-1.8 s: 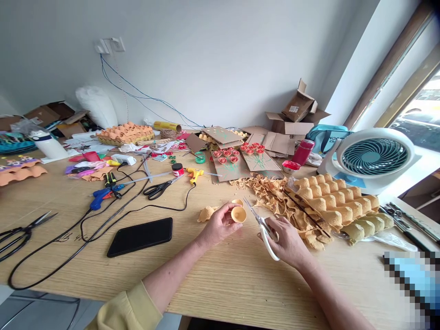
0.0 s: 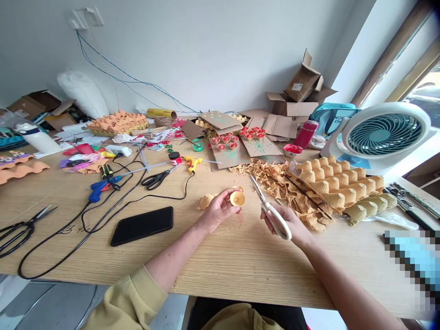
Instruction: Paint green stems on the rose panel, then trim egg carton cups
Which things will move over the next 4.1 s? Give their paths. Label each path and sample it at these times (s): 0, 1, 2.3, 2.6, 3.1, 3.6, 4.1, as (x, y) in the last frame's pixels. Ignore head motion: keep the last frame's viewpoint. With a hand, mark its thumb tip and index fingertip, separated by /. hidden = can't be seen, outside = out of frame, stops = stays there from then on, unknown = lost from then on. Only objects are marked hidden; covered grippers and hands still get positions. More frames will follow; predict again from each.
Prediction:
white-handled scissors: (267, 207) (259, 213) (262, 214) (264, 209) (261, 213) (261, 214) (266, 207)
right hand: (265, 212)/(264, 220) (257, 220)/(265, 223) (260, 221)/(272, 227) (261, 215)/(270, 222) (257, 221)/(265, 224) (259, 221)/(267, 226) (262, 212)/(267, 220)

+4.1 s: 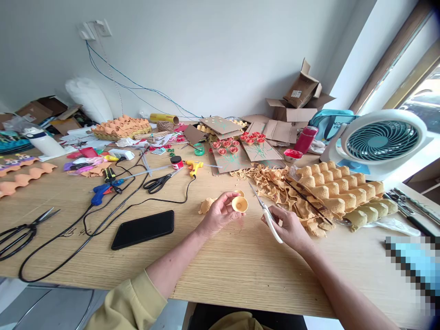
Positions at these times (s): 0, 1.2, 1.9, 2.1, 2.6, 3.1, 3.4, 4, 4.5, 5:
white-handled scissors: (266, 212) (274, 208) (267, 213) (265, 212) (265, 214) (264, 214) (264, 213) (262, 216) (265, 220) (264, 215)
trimmed orange egg carton cup: (239, 204) (252, 227) (247, 216) (246, 215) (241, 209) (239, 207) (238, 205) (237, 203) (236, 206) (234, 202)
left hand: (242, 214)/(238, 198) (255, 243)/(254, 221) (252, 231)/(249, 211) (251, 229)/(247, 208) (246, 220)/(241, 202) (245, 218)/(240, 200) (244, 216)/(239, 197) (242, 213)/(236, 197) (239, 217)/(238, 201) (243, 213)/(239, 196)
right hand: (263, 217)/(268, 224) (268, 214)/(268, 219) (264, 218)/(272, 224) (263, 218)/(271, 224) (262, 218)/(272, 226) (263, 219)/(271, 225) (262, 219)/(270, 225) (260, 222)/(267, 226) (267, 222)/(260, 236) (260, 221)/(261, 228)

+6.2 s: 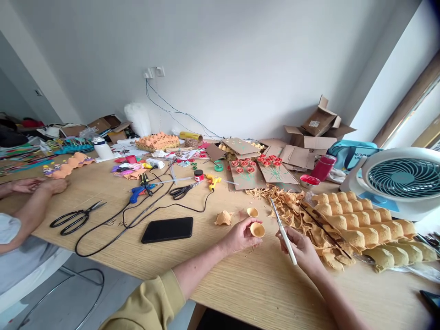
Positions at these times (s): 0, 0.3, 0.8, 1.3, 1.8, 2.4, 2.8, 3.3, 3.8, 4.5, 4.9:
white-handled scissors: (283, 231) (282, 229) (283, 229) (283, 229) (283, 229) (283, 229) (282, 228) (282, 232) (277, 241) (287, 257) (279, 225)
trimmed orange egg carton cup: (257, 230) (259, 234) (260, 233) (260, 234) (259, 231) (260, 231) (257, 228) (251, 216) (239, 203) (247, 210) (259, 226)
left hand: (266, 241)/(262, 223) (268, 249)/(265, 229) (268, 248)/(266, 230) (267, 249)/(266, 229) (267, 247)/(265, 228) (266, 248)/(264, 228) (265, 244)/(262, 224) (258, 228)/(255, 211) (245, 208)/(241, 197) (253, 219)/(248, 205) (263, 237)/(260, 222)
right hand: (277, 235)/(280, 242) (277, 236)/(279, 242) (277, 235)/(279, 240) (277, 234)/(280, 240) (278, 234)/(281, 241) (278, 234)/(280, 241) (277, 234)/(280, 241) (278, 235)/(282, 241) (277, 249)/(286, 256) (291, 266)/(305, 275) (276, 230)/(290, 239)

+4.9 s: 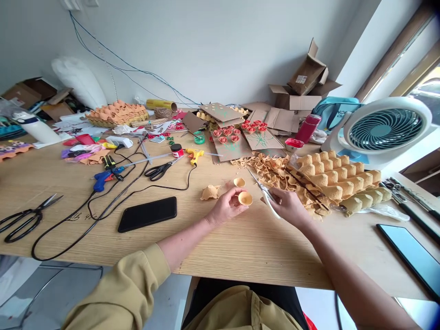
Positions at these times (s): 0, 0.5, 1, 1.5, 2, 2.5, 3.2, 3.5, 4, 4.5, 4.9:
white-handled scissors: (265, 193) (264, 200) (262, 202) (263, 202) (265, 200) stops
trimmed orange egg carton cup: (245, 198) (244, 195) (240, 198) (237, 193) (216, 170) (219, 176) (227, 172) (241, 176) (249, 185) stops
left hand: (250, 208)/(246, 193) (246, 202)/(247, 190) (248, 206)/(247, 191) (244, 201)/(240, 188) (217, 177)/(219, 167) (222, 182)/(220, 173) (229, 179)/(231, 168) (246, 184)/(244, 170) (255, 195)/(250, 181) stops
right hand: (263, 199)/(276, 205) (262, 205)/(267, 210) (262, 208)/(267, 212) (263, 207)/(268, 211) (264, 206)/(268, 209) (264, 206)/(270, 211) (264, 205)/(270, 209) (265, 203)/(270, 207) (262, 205)/(267, 205) (264, 206)/(272, 208) (265, 207)/(271, 206)

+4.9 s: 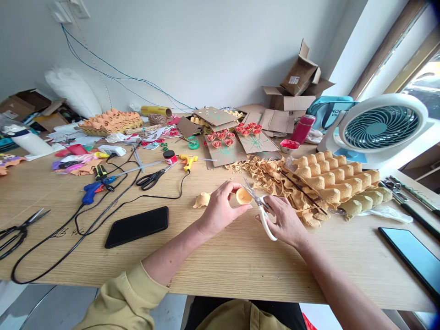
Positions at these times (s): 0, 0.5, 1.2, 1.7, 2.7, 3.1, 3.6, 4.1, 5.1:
white-handled scissors: (261, 207) (262, 208) (263, 207) (266, 203) stops
trimmed orange egg carton cup: (243, 196) (244, 197) (243, 197) (240, 192) (206, 179) (205, 179) (207, 178) (209, 182) (209, 182)
left hand: (248, 206)/(243, 191) (249, 206)/(243, 193) (247, 207)/(243, 192) (244, 201)/(240, 187) (209, 182)/(208, 174) (208, 181)/(207, 174) (211, 182)/(209, 174) (213, 188)/(212, 178) (212, 186)/(209, 179)
right hand: (260, 214)/(266, 213) (263, 215)/(270, 216) (262, 215)/(272, 218) (262, 207)/(274, 214) stops

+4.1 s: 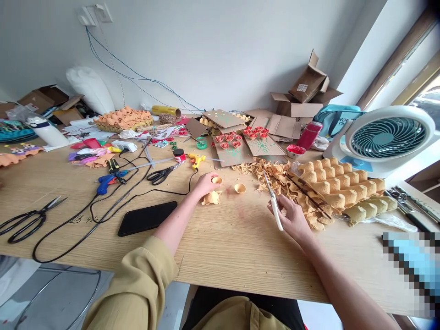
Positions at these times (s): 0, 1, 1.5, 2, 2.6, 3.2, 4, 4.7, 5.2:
trimmed orange egg carton cup: (216, 181) (216, 181) (216, 182) (216, 182) (217, 181) (216, 181) (217, 179) (248, 186) (252, 191)
left hand: (220, 186)/(219, 177) (219, 185)/(216, 178) (240, 191)/(239, 181) (244, 195)/(244, 188) (222, 186)/(216, 178) (218, 188)/(218, 178) (222, 185)/(217, 178) (251, 194)/(248, 180) (255, 200)/(251, 186)

